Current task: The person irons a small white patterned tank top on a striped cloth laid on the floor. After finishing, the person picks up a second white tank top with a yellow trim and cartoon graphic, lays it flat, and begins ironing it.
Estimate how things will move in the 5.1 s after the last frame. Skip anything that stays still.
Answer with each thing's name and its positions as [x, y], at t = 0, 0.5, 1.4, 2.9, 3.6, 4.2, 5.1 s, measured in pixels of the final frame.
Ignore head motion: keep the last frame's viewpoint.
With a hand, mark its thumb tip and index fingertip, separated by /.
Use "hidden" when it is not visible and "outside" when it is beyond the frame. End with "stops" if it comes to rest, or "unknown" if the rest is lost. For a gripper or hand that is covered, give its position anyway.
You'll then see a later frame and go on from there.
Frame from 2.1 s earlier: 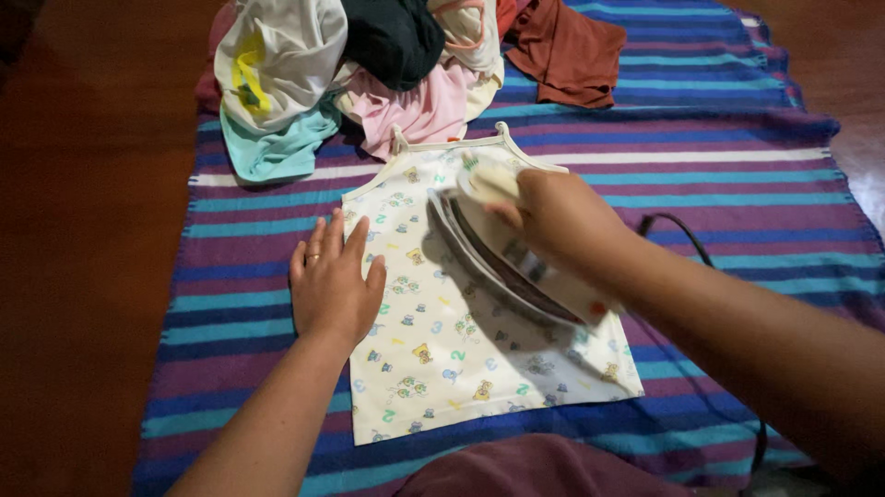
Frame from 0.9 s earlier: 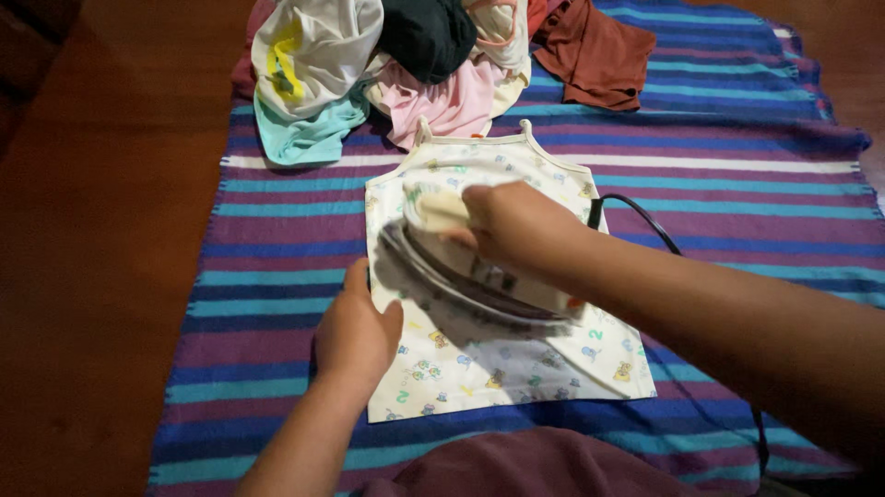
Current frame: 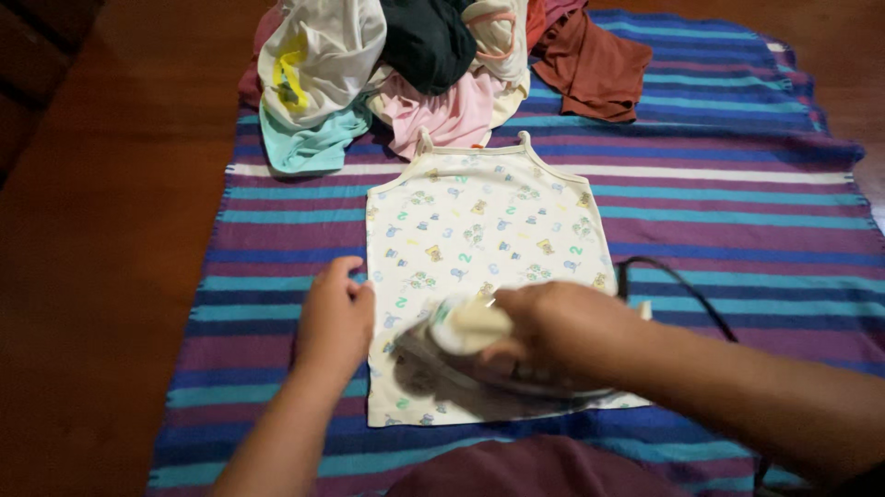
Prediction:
cream electric clothes iron: [509, 352] [584, 259] [557, 224] [577, 210] [518, 203] [498, 224] [472, 350]
left hand: [367, 283]/[355, 260] [409, 215]/[400, 190] [415, 102]/[411, 63] [374, 199]/[369, 186] [373, 195]/[368, 183] [403, 254]/[384, 224] [325, 312]/[327, 300]
right hand: [488, 358]/[493, 312] [569, 225]/[597, 216] [527, 188]/[557, 180] [549, 161]/[587, 162] [487, 164]/[522, 163] [462, 191]/[491, 181] [444, 359]/[459, 324]

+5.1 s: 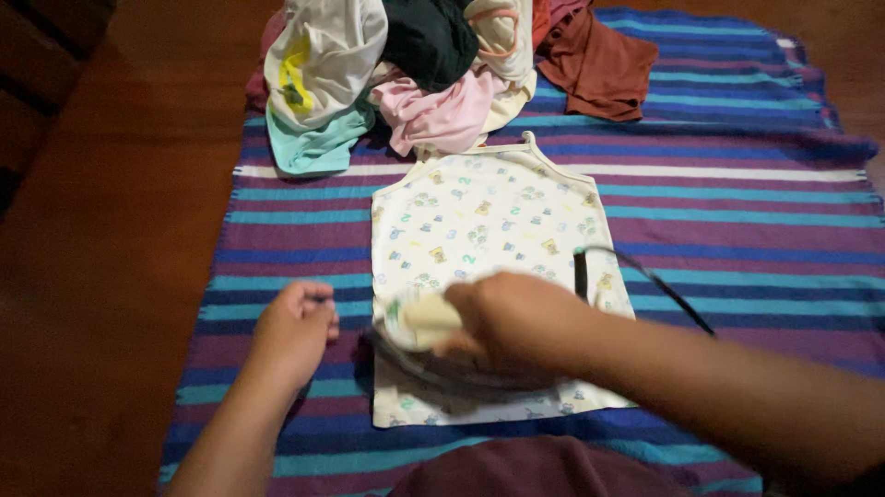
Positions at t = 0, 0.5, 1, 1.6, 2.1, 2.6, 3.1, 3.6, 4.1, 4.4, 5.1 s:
cream electric clothes iron: [477, 345] [622, 283] [591, 233] [587, 235] [608, 259] [577, 301] [543, 206] [575, 341] [566, 228] [567, 325] [596, 244]
left hand: [329, 308]/[332, 296] [417, 281]/[405, 243] stops
right hand: [449, 354]/[464, 319] [604, 238]/[639, 239] [568, 179]/[606, 188] [560, 185]/[595, 193] [594, 204]/[626, 204] [552, 281]/[586, 263] [510, 163]/[546, 161] [553, 331]/[584, 302] [537, 181]/[569, 178] [550, 315]/[575, 290] [571, 200]/[601, 197]

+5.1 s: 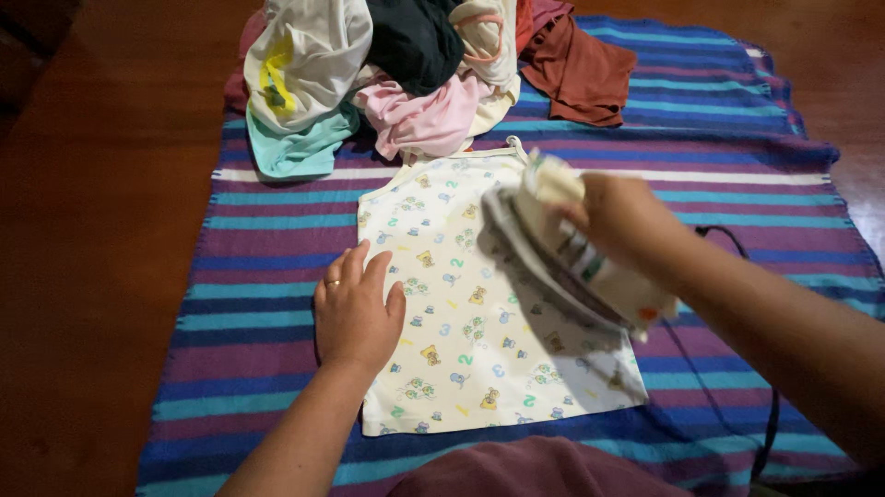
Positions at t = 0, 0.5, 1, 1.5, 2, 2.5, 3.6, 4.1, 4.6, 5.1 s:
cream electric clothes iron: [578, 251] [540, 267] [506, 226] [491, 254] [464, 252] [455, 268] [582, 258] [572, 223] [605, 295] [579, 234]
left hand: [399, 288]/[384, 253] [400, 289]/[386, 255] [399, 290]/[385, 256] [398, 290]/[384, 258] [394, 296]/[379, 267] [325, 277]/[325, 264] [379, 289]/[369, 263] stops
right hand: [553, 208]/[581, 205] [520, 234]/[550, 228] [474, 186]/[501, 177] [458, 232]/[491, 213] [425, 230]/[459, 212] [411, 251]/[436, 228] [562, 207]/[595, 211] [553, 165]/[587, 171] [593, 238]/[625, 243] [555, 182]/[589, 184]

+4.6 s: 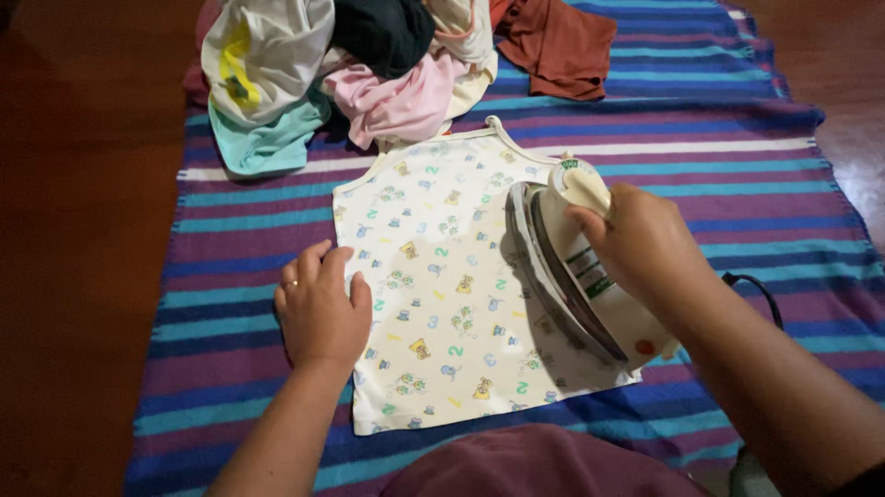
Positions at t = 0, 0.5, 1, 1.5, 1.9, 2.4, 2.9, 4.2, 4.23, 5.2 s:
cream electric clothes iron: [588, 269] [560, 209] [502, 210] [498, 251] [468, 217] [441, 236] [485, 338] [503, 191] [502, 192] [546, 248]
right hand: [572, 212]/[605, 215] [531, 157]/[567, 157] [469, 171]/[502, 161] [467, 226]/[499, 210] [426, 181]/[459, 170] [399, 208]/[432, 195] [460, 334]/[486, 305] [465, 143]/[502, 140] [467, 147]/[504, 145] [519, 207]/[547, 201]

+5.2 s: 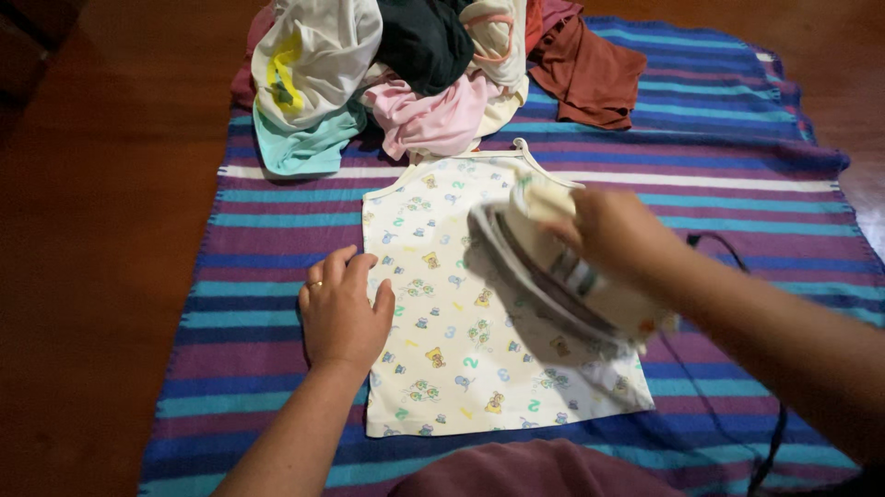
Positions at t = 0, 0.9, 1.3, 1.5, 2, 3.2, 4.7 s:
cream electric clothes iron: [570, 269] [600, 256] [592, 263] [574, 226] [536, 287] [462, 308] [597, 252]
left hand: [387, 285]/[372, 260] [386, 286]/[371, 260] [387, 287]/[372, 261] [386, 286]/[371, 259] [388, 287]/[373, 261] [305, 264]/[311, 257] [378, 293]/[350, 265]
right hand: [546, 227]/[574, 223] [585, 201]/[619, 212] [574, 211]/[611, 221] [548, 170]/[587, 179] [509, 261]/[539, 247] [428, 299]/[450, 278] [577, 200]/[613, 205]

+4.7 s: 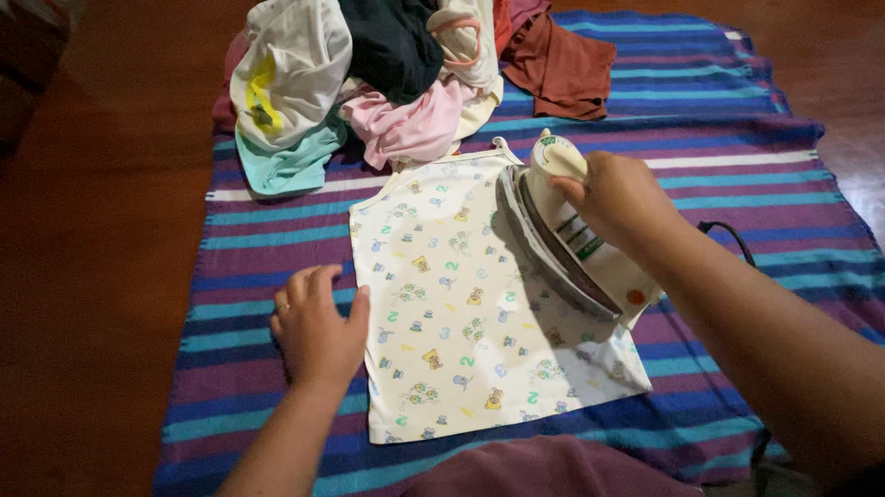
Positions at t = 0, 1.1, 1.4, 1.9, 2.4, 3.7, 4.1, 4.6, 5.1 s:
cream electric clothes iron: [578, 235] [720, 204] [719, 205] [715, 202] [716, 243] [802, 113] [835, 133] [834, 158] [826, 170]
left hand: [366, 293]/[336, 268] [418, 299]/[399, 259] [415, 301]/[399, 261] [414, 297]/[397, 258] [418, 295]/[399, 255] [408, 305]/[395, 267] stops
right hand: [553, 185]/[590, 187] [710, 147]/[748, 166] [714, 146]/[746, 160] [697, 150]/[735, 154] [700, 198]/[731, 204] [817, 74]/[820, 78] [831, 144]/[836, 146] [793, 215]/[827, 209] [534, 297]/[538, 262]

